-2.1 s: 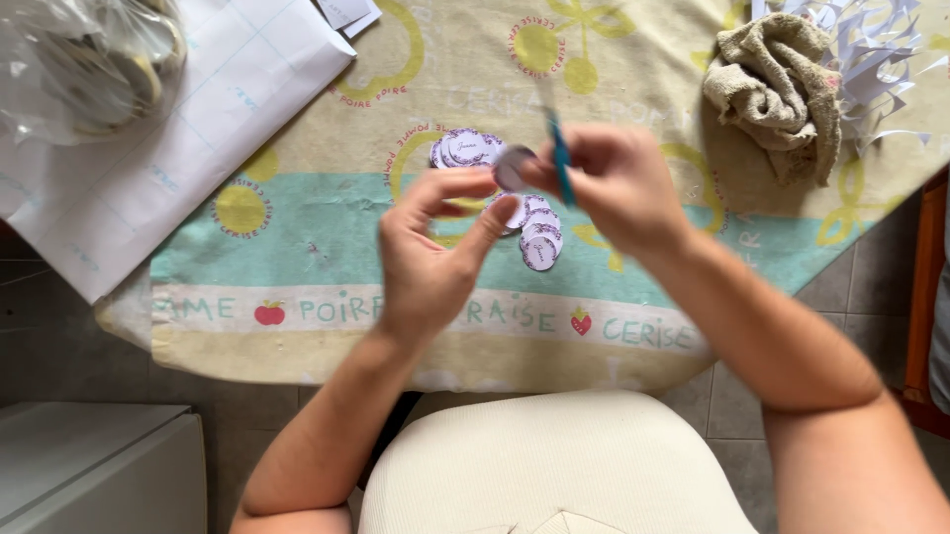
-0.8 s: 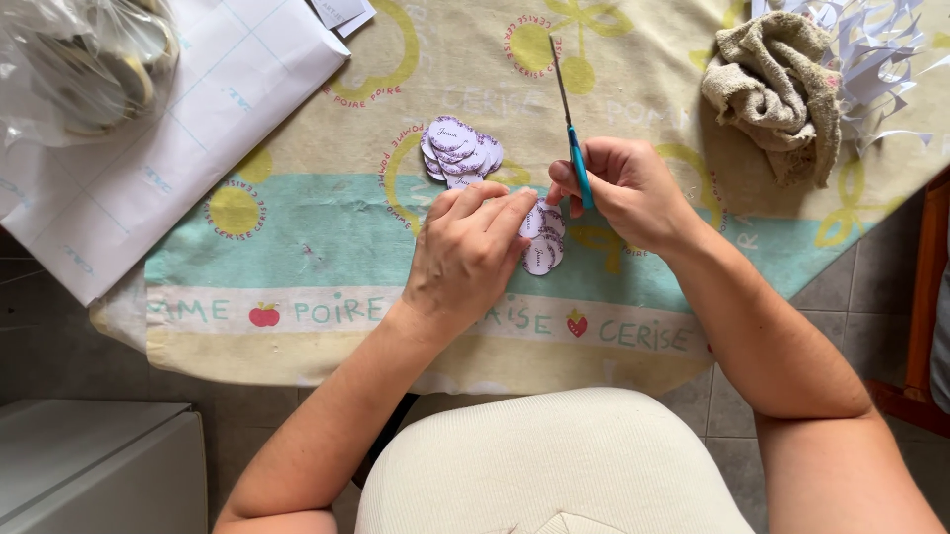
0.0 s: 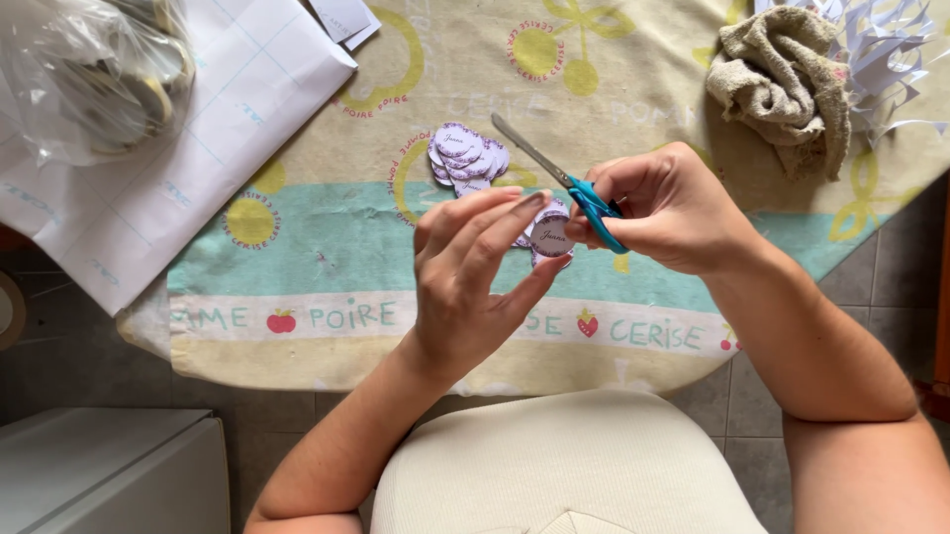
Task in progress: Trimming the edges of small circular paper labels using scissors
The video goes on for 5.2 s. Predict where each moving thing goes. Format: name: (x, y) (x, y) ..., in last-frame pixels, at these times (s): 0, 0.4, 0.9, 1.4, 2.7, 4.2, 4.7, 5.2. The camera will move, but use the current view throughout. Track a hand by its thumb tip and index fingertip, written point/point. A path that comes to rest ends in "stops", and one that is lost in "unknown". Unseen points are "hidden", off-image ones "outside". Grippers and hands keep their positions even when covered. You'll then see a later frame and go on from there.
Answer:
blue-handled scissors: (568, 184) (626, 83) (575, 123) (560, 150) (580, 153) (641, 286) (642, 294) (646, 298)
round purple-edged paper label: (552, 234) (489, 186) hidden hidden hidden hidden hidden hidden
round purple-edged paper label: hidden hidden hidden hidden (524, 205) (620, 267) (621, 275) (623, 280)
left hand: (565, 248)/(540, 198) (510, 200)/(474, 152) (559, 257)/(556, 205) (554, 255)/(544, 199) (520, 219)/(514, 199) (618, 273)/(619, 300) (621, 281)/(612, 303) (619, 287)/(612, 306)
right hand: (565, 236)/(582, 232) (600, 129)/(600, 141) (581, 172)/(579, 169) (579, 196)/(574, 179) (562, 212)/(580, 182) (622, 345)/(595, 316) (632, 356)/(597, 324) (637, 364)/(616, 340)

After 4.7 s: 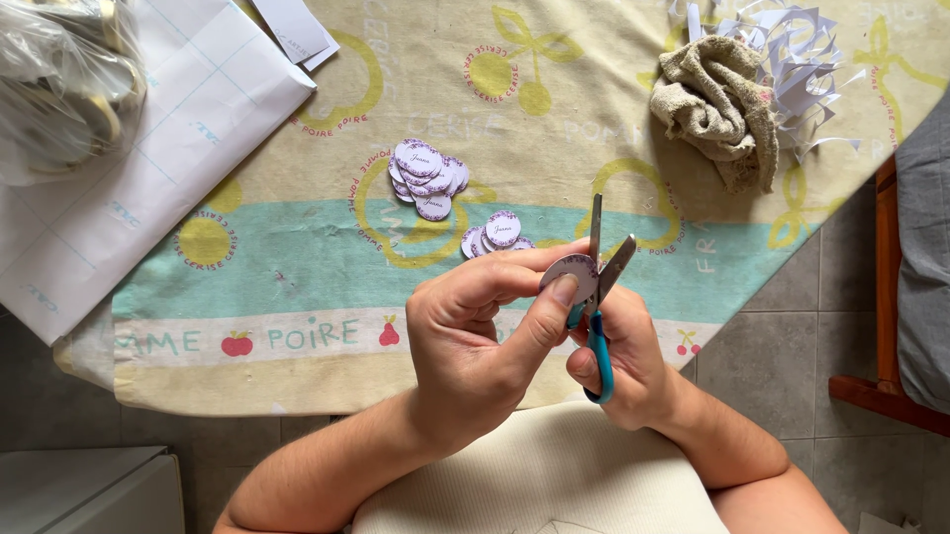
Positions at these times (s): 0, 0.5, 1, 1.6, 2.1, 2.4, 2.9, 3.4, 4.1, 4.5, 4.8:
blue-handled scissors: (592, 300) (596, 303) (600, 310) (616, 320) (620, 328) (618, 326) (716, 161) (662, 180) (620, 200) (567, 228) (599, 206)
round purple-edged paper label: (568, 280) (570, 285) (572, 287) (584, 305) (583, 310) (579, 309) (444, 200) hidden hidden hidden hidden
round purple-edged paper label: (503, 228) (503, 228) (503, 228) (503, 228) (503, 228) (503, 228) (503, 228) (503, 228) (526, 224) (542, 242) (556, 232)
left hand: (569, 286)/(561, 308) (567, 291)/(561, 310) (570, 295)/(564, 314) (583, 309)/(587, 320) (592, 313)/(592, 328) (587, 314)/(587, 318) (444, 189)/(439, 209) (482, 207)/(463, 196) (501, 228)/(507, 222) (521, 251)/(519, 229) (527, 259)/(526, 215)
right hand: (583, 359)/(554, 331) (588, 366)/(572, 346) (592, 374)/(575, 346) (618, 383)/(579, 349) (626, 395)/(562, 326) (617, 386)/(567, 308) (725, 191)/(660, 231) (634, 211)/(613, 243) (581, 232)/(582, 249) (538, 256)/(547, 253) (557, 246)/(566, 249)

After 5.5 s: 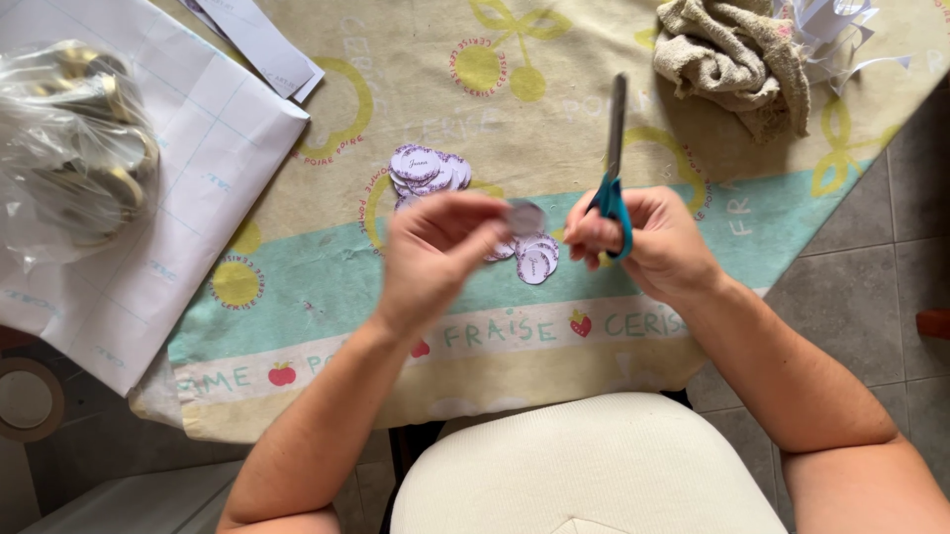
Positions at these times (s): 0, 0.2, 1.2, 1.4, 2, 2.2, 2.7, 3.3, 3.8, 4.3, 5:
blue-handled scissors: (612, 178) (626, 164) (574, 192) (573, 191) (606, 176) (612, 180) (599, 161) (626, 145) (522, 236) (518, 284) (478, 295)
crumpled beige cloth: (733, 59) (733, 59) (733, 59) (733, 59) (733, 59) (733, 59) (733, 59) (733, 59) (733, 59) (719, 64) (712, 90)
round purple-edged paper label: (524, 218) (464, 192) stops
round purple-edged paper label: hidden hidden (531, 253) (520, 254) (540, 254) (540, 251) (437, 187) (428, 186) stops
left hand: (509, 226)/(509, 203) (458, 195)/(452, 181) (541, 263)/(531, 233) (533, 267)/(506, 235) (544, 284)/(503, 234) (545, 281)/(503, 234) (462, 193)/(424, 177) (547, 271)/(536, 209) (540, 259)/(564, 210) (514, 294)/(516, 276) (476, 307)/(475, 301)
right hand: (577, 229)/(579, 239) (589, 210)/(592, 221) (549, 244)/(564, 248) (545, 249)/(557, 252) (564, 242)/(574, 252) (564, 244)/(575, 251) (559, 211)/(561, 212) (586, 185)/(578, 201) (533, 254)/(545, 253) (719, 71)/(719, 44) (707, 76)/(712, 39)

